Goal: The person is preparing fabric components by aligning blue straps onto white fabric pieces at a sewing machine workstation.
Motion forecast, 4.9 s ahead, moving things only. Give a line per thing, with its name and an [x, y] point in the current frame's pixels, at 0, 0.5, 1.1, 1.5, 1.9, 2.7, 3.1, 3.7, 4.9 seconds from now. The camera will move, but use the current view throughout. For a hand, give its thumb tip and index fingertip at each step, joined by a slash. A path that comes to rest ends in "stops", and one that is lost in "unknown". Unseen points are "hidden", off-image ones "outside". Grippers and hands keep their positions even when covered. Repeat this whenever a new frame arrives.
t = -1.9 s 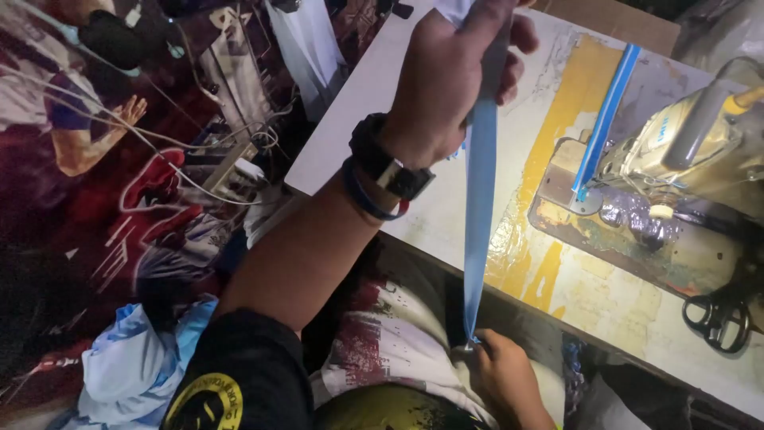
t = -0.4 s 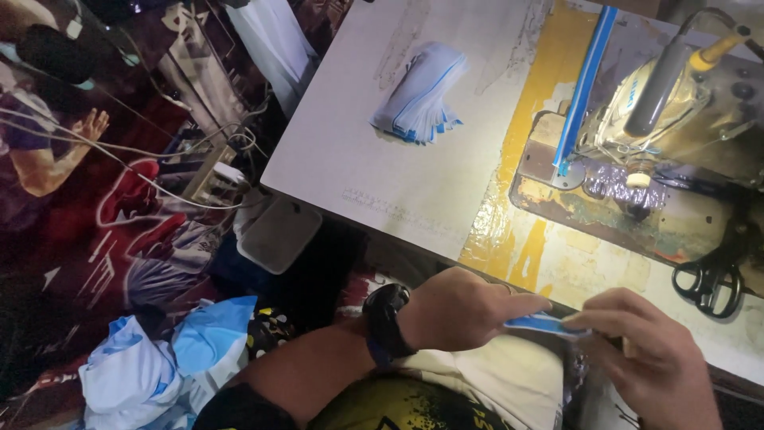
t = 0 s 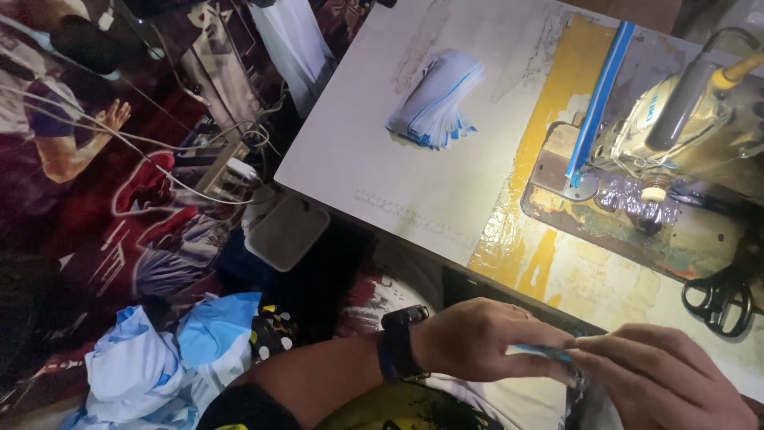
blue and white fabric strip: [543, 352] [545, 316] [503, 305] [515, 312] [515, 302] [510, 267] [502, 263] [502, 259] [557, 231]
left hand: [557, 379]/[572, 344] [532, 311]/[546, 305] [511, 273]/[507, 271] [535, 319]/[498, 293] [521, 287]/[527, 285] [520, 215]/[519, 216] [516, 210]/[510, 216] [522, 203]/[512, 205] [570, 201]/[565, 183]
right hand: [592, 393]/[575, 354] [519, 329]/[518, 321] [490, 325]/[487, 322] [503, 327]/[504, 298] [509, 308]/[499, 295] [497, 305]/[484, 311] [493, 311]/[485, 308] [491, 306]/[500, 293] [562, 266]/[551, 254]

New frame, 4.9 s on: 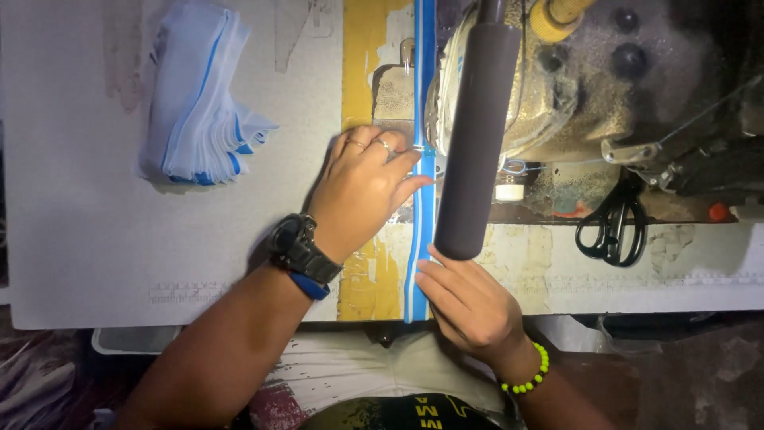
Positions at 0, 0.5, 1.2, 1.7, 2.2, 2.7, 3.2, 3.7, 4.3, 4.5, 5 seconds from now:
blue and white fabric strip: [421, 236] [428, 238] [431, 232] [418, 282] [420, 290] [418, 302] [428, 292] [428, 274] [421, 260] [422, 228] [424, 201]
left hand: [428, 182]/[414, 159] [433, 182]/[413, 178] [434, 172]/[418, 155] [383, 413]/[374, 401] [388, 386]/[399, 385] [420, 405]/[412, 412] [439, 414]/[416, 400] [412, 364]/[440, 308] [427, 246]/[419, 187] [426, 244]/[418, 186] [422, 231]/[417, 189]
right hand: [436, 292]/[420, 277] [509, 235]/[499, 211] [432, 361]/[431, 352] [421, 377]/[430, 377] [410, 405]/[410, 405] outside/[436, 429] [430, 404]/[418, 376] [426, 410]/[412, 383] [420, 375]/[411, 361] [423, 350]/[412, 331] [436, 257]/[419, 259]

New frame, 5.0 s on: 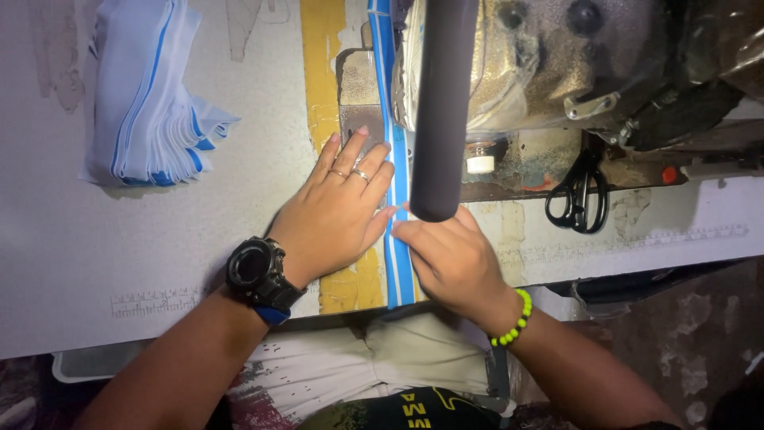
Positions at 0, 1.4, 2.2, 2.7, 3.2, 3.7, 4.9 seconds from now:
blue and white fabric strip: [398, 179] [394, 207] [396, 208] [393, 232] [400, 255] [399, 240] [393, 173]
left hand: [398, 210]/[390, 168] [383, 382]/[383, 357] [392, 372]/[395, 370] [397, 356]/[400, 365] [412, 379]/[414, 387] [412, 278]/[398, 222] [396, 219]/[387, 167]
right hand: [414, 234]/[397, 237] [395, 379]/[422, 384] [393, 382]/[417, 389] [380, 398]/[410, 401] [421, 370]/[418, 354] [409, 371]/[388, 357] [414, 296]/[389, 284]

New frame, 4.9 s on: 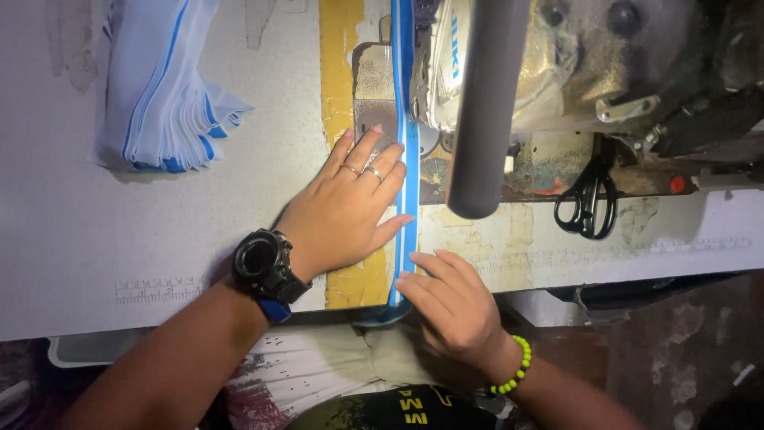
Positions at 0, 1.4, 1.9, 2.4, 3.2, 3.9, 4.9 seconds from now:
blue and white fabric strip: [409, 173] [396, 165] [406, 158] [406, 157] [399, 158] stops
left hand: [410, 220]/[403, 167] [354, 403]/[362, 380] [401, 371]/[405, 351] [403, 344]/[403, 357] [390, 347]/[399, 341] [384, 343]/[392, 345] [385, 342]/[398, 344]
right hand: [427, 298]/[402, 284] [401, 336]/[406, 315] [402, 360]/[426, 366] [405, 386]/[406, 374] [418, 372]/[424, 371] [414, 373]/[419, 373] [410, 379]/[414, 374]

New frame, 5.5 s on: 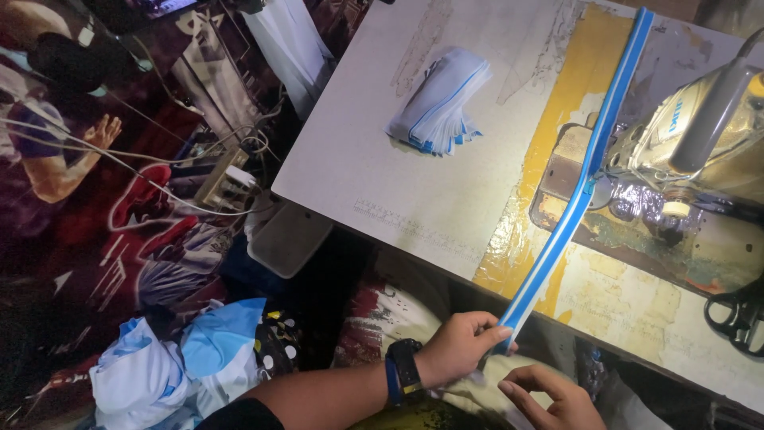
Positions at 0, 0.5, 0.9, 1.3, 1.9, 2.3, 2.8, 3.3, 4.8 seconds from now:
blue and white fabric strip: [585, 191] [585, 191] [578, 206] [564, 244] [572, 246] [588, 207] [584, 203] [584, 198] [586, 229]
left hand: [508, 328]/[513, 345] [508, 329]/[511, 345] [504, 323]/[508, 333] [524, 344]/[523, 353] [532, 355]/[529, 359] [545, 359]/[535, 366] [542, 360]/[533, 362] [538, 361]/[523, 364] [579, 248]/[584, 206]
right hand: [503, 387]/[505, 389] [501, 387]/[503, 390] [517, 382]/[521, 384] [557, 360]/[556, 363] [536, 355]/[541, 321] [540, 365]/[539, 331] [542, 367]/[536, 336] [530, 372]/[533, 334] [551, 344]/[540, 332]

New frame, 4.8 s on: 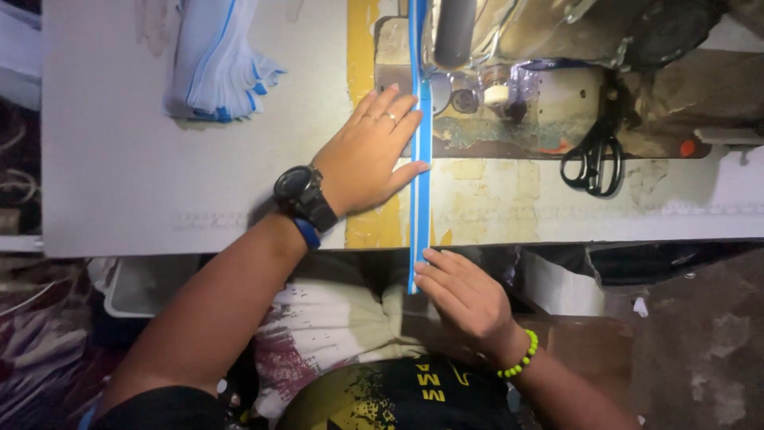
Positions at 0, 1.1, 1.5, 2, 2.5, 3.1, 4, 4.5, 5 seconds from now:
blue and white fabric strip: [421, 146] [418, 119] [411, 105] [398, 89] [402, 91] [405, 99] [419, 155] [382, 107] [409, 96]
left hand: [427, 165]/[419, 115] [406, 146]/[412, 122] [429, 215]/[412, 212] [419, 245]/[412, 258] [419, 270]/[421, 270] [420, 275]/[418, 282] [417, 265]/[417, 278] [403, 284]/[407, 288] [429, 195]/[417, 124]
right hand: [422, 289]/[412, 279] [439, 165]/[416, 163] [432, 141]/[416, 136] [430, 221]/[440, 219] [415, 253]/[430, 242] [421, 255]/[431, 245] [430, 272]/[427, 268] [425, 289]/[413, 288] [427, 282]/[414, 279]

